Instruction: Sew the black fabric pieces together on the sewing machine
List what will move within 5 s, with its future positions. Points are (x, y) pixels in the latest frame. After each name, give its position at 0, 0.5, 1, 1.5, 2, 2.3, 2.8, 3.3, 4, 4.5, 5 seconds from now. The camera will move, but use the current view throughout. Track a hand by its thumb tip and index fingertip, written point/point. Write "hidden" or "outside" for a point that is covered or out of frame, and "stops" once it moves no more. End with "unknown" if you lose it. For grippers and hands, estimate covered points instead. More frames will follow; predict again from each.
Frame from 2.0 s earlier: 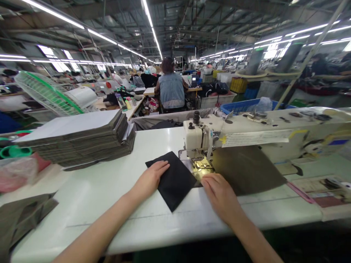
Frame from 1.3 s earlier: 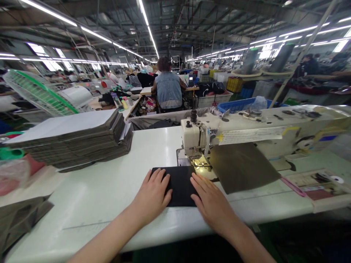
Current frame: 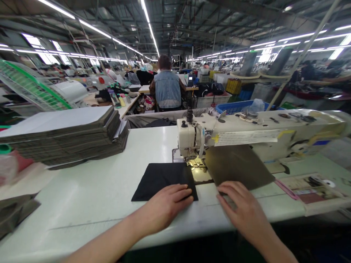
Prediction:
black folded fabric piece: (165, 181) (166, 177) (165, 162) (164, 153) (160, 153) (156, 140) stops
black and olive fabric piece: (238, 167) (238, 167) (232, 168) (231, 168) (230, 167) (224, 176) (188, 210) (181, 187) (179, 190) (176, 191) (168, 187)
left hand: (183, 206)/(196, 201) (183, 200)/(194, 196) (179, 181)/(191, 180) (178, 167)/(188, 167) (176, 168)/(186, 165) (180, 173)/(183, 168) (162, 234)/(184, 221) (164, 181)/(161, 189) (162, 183)/(160, 188) (155, 180)/(152, 177) (179, 187)/(187, 172)
right hand: (219, 195)/(215, 191) (230, 192)/(227, 195) (240, 182)/(240, 187) (238, 177)/(241, 176) (239, 175)/(236, 172) (225, 200)/(218, 198) (209, 245)/(190, 229) (198, 187)/(201, 171) (199, 186)/(195, 185) (200, 188)/(195, 186) (191, 186)/(185, 180)

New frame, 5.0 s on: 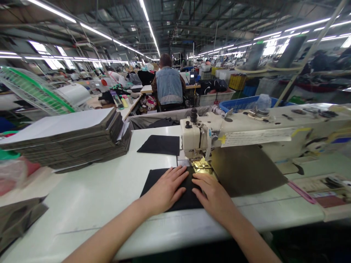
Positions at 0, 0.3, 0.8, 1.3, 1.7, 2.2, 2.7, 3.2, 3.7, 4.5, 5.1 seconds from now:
black and olive fabric piece: (173, 189) (174, 185) (173, 182) (168, 171) (166, 157) (164, 157) (163, 163) (173, 186) (175, 187) (176, 196) (174, 198)
left hand: (185, 189)/(192, 174) (185, 185)/(191, 171) (183, 184)/(191, 171) (184, 193)/(197, 189) (179, 172)/(193, 170) (176, 169)/(185, 159) (144, 151)/(144, 135) (167, 191)/(174, 172) (162, 193)/(160, 176) (173, 181)/(176, 174) (175, 183)/(177, 175)
right hand: (197, 189)/(191, 182) (196, 185)/(190, 180) (197, 185)/(191, 180) (198, 189)/(195, 187) (195, 180)/(193, 176) (197, 190)/(196, 185) (198, 188)/(195, 186) (163, 214)/(156, 197) (194, 199)/(191, 181) (195, 175)/(191, 172) (195, 179)/(195, 177)

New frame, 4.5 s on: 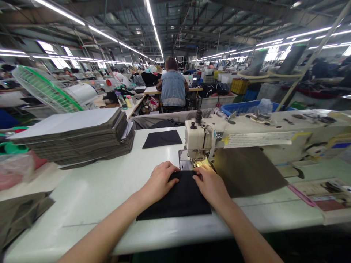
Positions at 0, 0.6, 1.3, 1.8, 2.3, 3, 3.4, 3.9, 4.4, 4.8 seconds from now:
left hand: (175, 179)/(179, 173) (177, 182)/(179, 174) (176, 182)/(183, 177) (174, 177)/(181, 172) (161, 194)/(165, 178) (161, 193)/(166, 177) (161, 194)/(165, 176) (172, 191)/(178, 176) (182, 201)/(186, 179) (195, 198)/(198, 178)
right hand: (197, 174)/(193, 172) (197, 178)/(197, 177) (197, 179)/(200, 182) (194, 187)/(199, 192) (192, 182)/(191, 176) (198, 184)/(197, 175) (197, 183)/(193, 182) (198, 185)/(194, 183) (188, 191)/(181, 177) (203, 196)/(197, 188)

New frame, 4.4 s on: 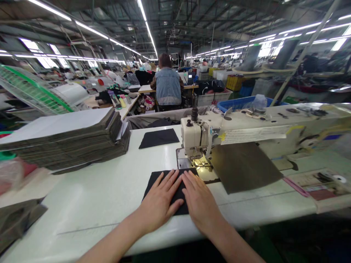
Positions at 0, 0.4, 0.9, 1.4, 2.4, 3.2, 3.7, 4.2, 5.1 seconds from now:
black and olive fabric piece: (173, 192) (174, 189) (173, 182) (172, 181) (167, 158) (165, 154) (156, 148) stops
black and olive fabric piece: (245, 167) (245, 167) (245, 167) (245, 167) (245, 165) (239, 167) (236, 172) (196, 205) (179, 191)
left hand: (181, 200)/(184, 177) (193, 196)/(196, 175) (190, 188)/(194, 170) (189, 187)/(194, 170) (189, 176)/(195, 172) (188, 170)/(192, 164) (190, 178)/(191, 176) (177, 234)/(187, 226) (161, 187)/(159, 191)
right hand: (186, 189)/(180, 176) (201, 193)/(195, 186) (198, 186)/(193, 180) (199, 187)/(192, 180) (236, 184)/(235, 190) (242, 172)/(248, 178) (239, 192)/(247, 192) (218, 234)/(203, 223) (202, 190)/(197, 189)

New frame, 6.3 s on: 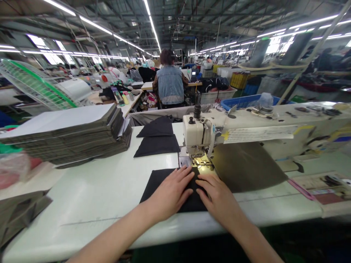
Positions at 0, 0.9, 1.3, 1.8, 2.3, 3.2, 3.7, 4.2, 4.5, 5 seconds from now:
black and olive fabric piece: (173, 190) (171, 178) (170, 172) (168, 158) (165, 158) (154, 160) (160, 171) (172, 182) (172, 185) (175, 189)
left hand: (188, 189)/(194, 174) (188, 182)/(194, 170) (185, 197)/(199, 192) (180, 169)/(192, 166) (182, 165)/(188, 155) (136, 153)/(129, 144) (137, 158)/(137, 149) (160, 176)/(162, 163) (158, 183)/(159, 166) (160, 184)/(160, 172)
right hand: (201, 188)/(194, 183) (198, 182)/(192, 176) (201, 194)/(197, 190) (194, 174)/(193, 172) (199, 186)/(198, 186) (200, 187)/(199, 186) (200, 187)/(199, 187) (195, 191)/(191, 193) (194, 189)/(196, 183) (191, 180)/(190, 177)

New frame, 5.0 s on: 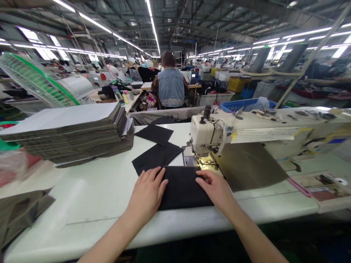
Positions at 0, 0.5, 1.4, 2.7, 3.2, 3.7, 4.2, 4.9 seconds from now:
black and olive fabric piece: (181, 187) (178, 187) (177, 187) (180, 187) (180, 180) (179, 179) (177, 176) (174, 155)
left hand: (166, 182)/(166, 170) (163, 182)/(162, 167) (161, 182)/(160, 167) (184, 191)/(184, 173) (198, 186)/(202, 171) (197, 184)/(202, 170) (197, 206)/(211, 196) (194, 170)/(200, 165)
right hand: (197, 178)/(196, 175) (198, 176)/(195, 174) (197, 177)/(193, 174) (197, 208)/(198, 183) (205, 198)/(202, 183) (204, 197)/(201, 182) (212, 207)/(207, 194) (200, 177)/(200, 170)

